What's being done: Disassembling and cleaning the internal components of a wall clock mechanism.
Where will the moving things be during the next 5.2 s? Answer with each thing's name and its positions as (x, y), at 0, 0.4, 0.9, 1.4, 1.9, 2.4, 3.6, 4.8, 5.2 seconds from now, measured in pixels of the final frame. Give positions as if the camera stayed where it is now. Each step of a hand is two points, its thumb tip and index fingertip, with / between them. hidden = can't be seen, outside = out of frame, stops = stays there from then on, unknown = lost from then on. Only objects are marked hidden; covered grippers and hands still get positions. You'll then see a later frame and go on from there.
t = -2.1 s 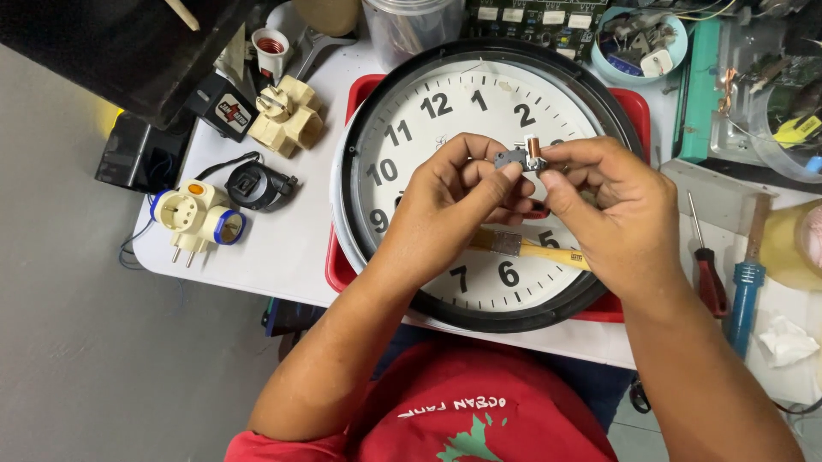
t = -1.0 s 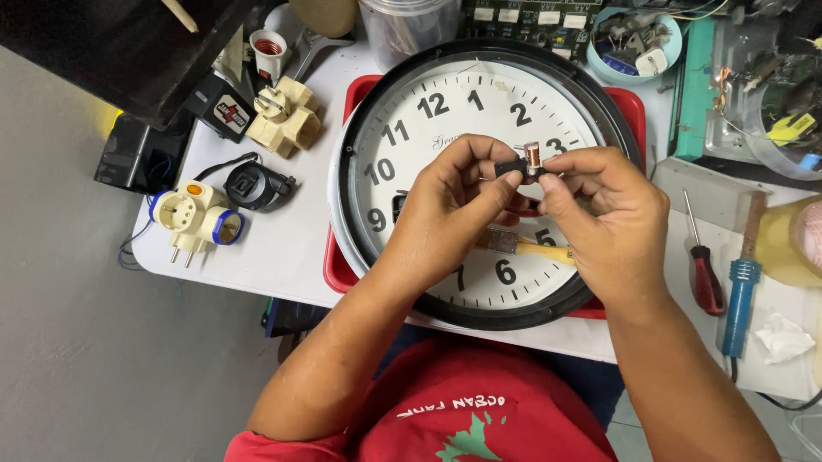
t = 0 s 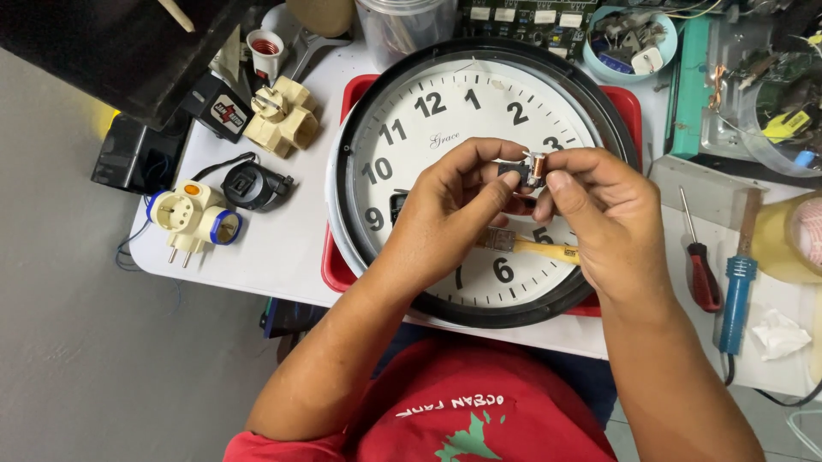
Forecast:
small clock coil and circuit assembly: (529, 171) (532, 171) (543, 175) (548, 178) (550, 182) (546, 193) (541, 182) stops
left hand: (516, 178)/(525, 156) (516, 179)/(529, 162) (518, 187)/(533, 164) (516, 188)/(538, 171) (518, 191)/(543, 174) (514, 193)/(547, 185) (531, 202)/(533, 165) (515, 193)/(523, 159) (518, 197)/(529, 163)
right hand: (552, 179)/(545, 163) (555, 176)/(546, 166) (559, 181)/(552, 166) (565, 191)/(559, 169) (566, 193)/(562, 163) (555, 209)/(546, 162) (562, 203)/(552, 167) (553, 209)/(552, 164) (553, 210)/(551, 165)

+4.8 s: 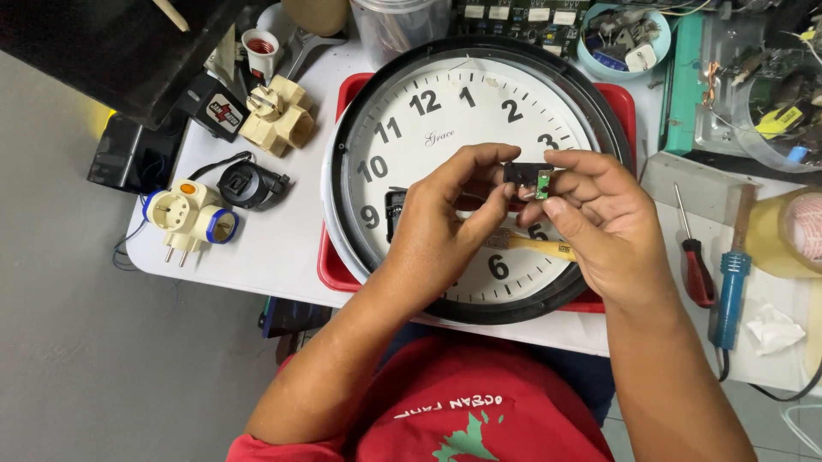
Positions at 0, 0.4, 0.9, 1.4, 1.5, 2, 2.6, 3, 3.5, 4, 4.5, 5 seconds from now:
left hand: (510, 188)/(517, 155) (512, 192)/(523, 158) (518, 192)/(524, 160) (519, 193)/(518, 166) (519, 191)/(519, 165) (523, 191)/(518, 174) (518, 196)/(523, 163) (523, 199)/(525, 164) (526, 197)/(522, 169) (526, 200)/(526, 170) (530, 200)/(531, 175) (533, 203)/(530, 178)
right hand: (548, 204)/(547, 160) (548, 206)/(545, 161) (558, 194)/(546, 154) (558, 190)/(541, 158) (558, 190)/(542, 158) (566, 188)/(541, 166) (558, 196)/(551, 162) (561, 191)/(559, 176) (547, 199)/(547, 180) (553, 194)/(548, 181) (560, 190)/(553, 179) (566, 185)/(560, 176)

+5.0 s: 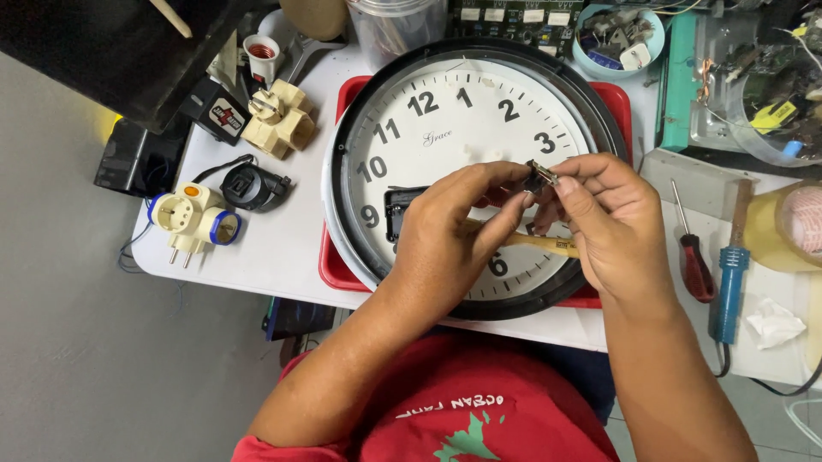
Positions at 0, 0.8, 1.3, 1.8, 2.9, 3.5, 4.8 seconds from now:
small clock coil and circuit assembly: (539, 177) (528, 174) (519, 171) (520, 172) (574, 167) (571, 173) hidden
left hand: (527, 199)/(524, 174) (522, 199)/(511, 172) (495, 161)/(532, 163) (519, 167)/(549, 160) (495, 174)/(503, 151) (484, 175)/(492, 153) (456, 224)/(468, 209)
right hand: (561, 182)/(555, 173) (557, 176)/(550, 168) (529, 186)/(537, 156) (535, 183)/(542, 167) (586, 179)/(594, 163) (586, 184)/(594, 170) (733, 411)/(769, 409)

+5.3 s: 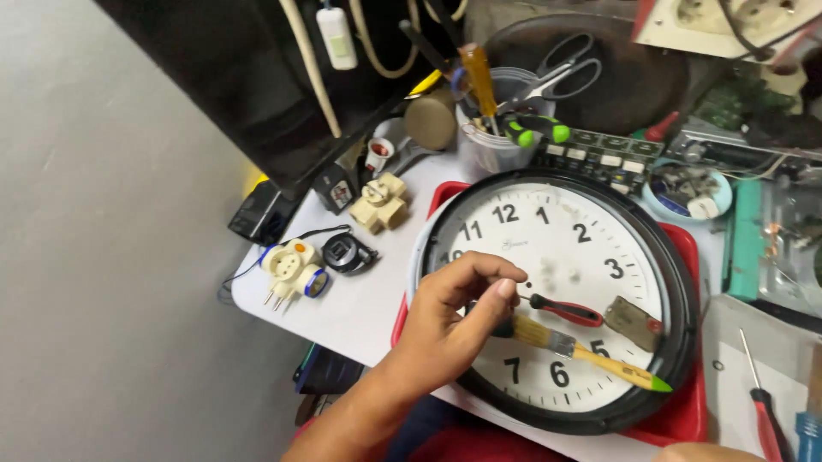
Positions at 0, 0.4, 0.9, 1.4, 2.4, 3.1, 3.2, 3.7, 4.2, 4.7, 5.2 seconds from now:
small clock coil and circuit assembly: hidden hidden (527, 281) (556, 284) (606, 326) (624, 335) (626, 336) (605, 307) (565, 284) (579, 293) (583, 294)
long red and black screwdriver: (760, 397) (760, 397) (760, 397) (760, 397) (760, 397) (760, 397) (760, 397) (760, 397) (757, 381) outside (728, 395)
left hand: (508, 284)/(521, 282) (485, 275)/(497, 270) (492, 272)/(498, 257) (544, 296)/(546, 271) (613, 345)/(611, 315) (634, 359)/(631, 344) (635, 357)/(638, 342) (600, 311)/(611, 296) (564, 292)/(581, 274) (571, 293)/(582, 277) (572, 292)/(581, 281)

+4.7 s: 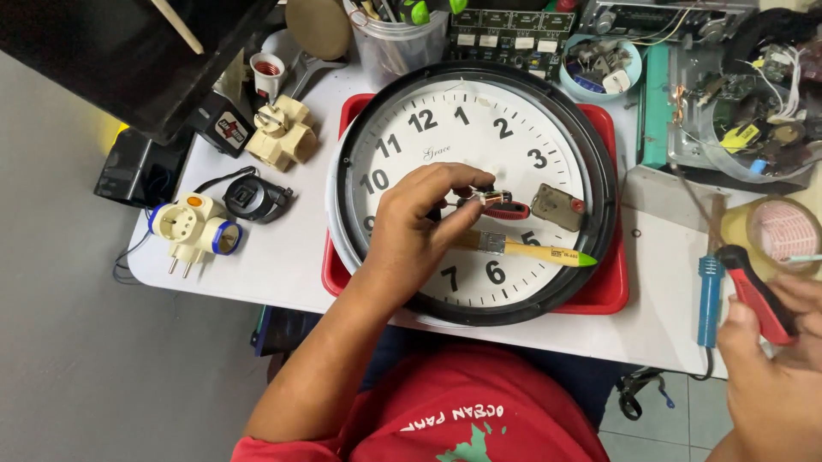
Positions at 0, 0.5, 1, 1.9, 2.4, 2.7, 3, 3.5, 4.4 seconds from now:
long red and black screwdriver: (731, 255) (637, 269) (620, 258) (614, 258) (614, 259) (618, 258) (615, 257) (614, 256) (666, 263)
right hand: (744, 303)/(782, 280) (682, 307)/(719, 282) (659, 290)/(701, 269) (647, 293)/(693, 271) (649, 292)/(692, 272) (653, 289)/(695, 269) (654, 293)/(692, 267) (655, 296)/(689, 263) (713, 305)/(748, 283)

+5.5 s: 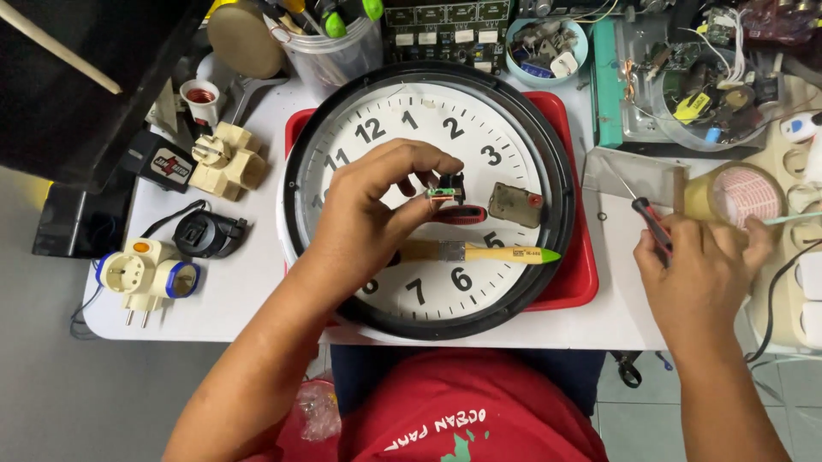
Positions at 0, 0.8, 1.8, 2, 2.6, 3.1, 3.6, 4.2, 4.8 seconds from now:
small clock coil and circuit assembly: (447, 190) (436, 122) (453, 131) (450, 133) (438, 135) (436, 138) (436, 139) (435, 140) (489, 132)
long red and black screwdriver: (642, 208) (647, 210) (610, 175) (610, 175) (610, 175) (610, 175) (610, 175) (610, 175) hidden
left hand: (434, 195)/(455, 172) (435, 121)/(447, 101) (445, 135)/(454, 114) (440, 138)/(449, 121) (437, 142)/(445, 129) (439, 145)/(447, 132) (436, 142)/(448, 132) (437, 147)/(449, 127) (410, 166)/(411, 158)
right hand: (650, 227)/(668, 231) (650, 234)/(663, 245) (625, 183)/(646, 158) (481, 165)/(492, 127) (446, 154)/(451, 129) (453, 150)/(447, 130) (453, 146)/(447, 127) (455, 140)/(447, 131) (509, 135)/(499, 123)

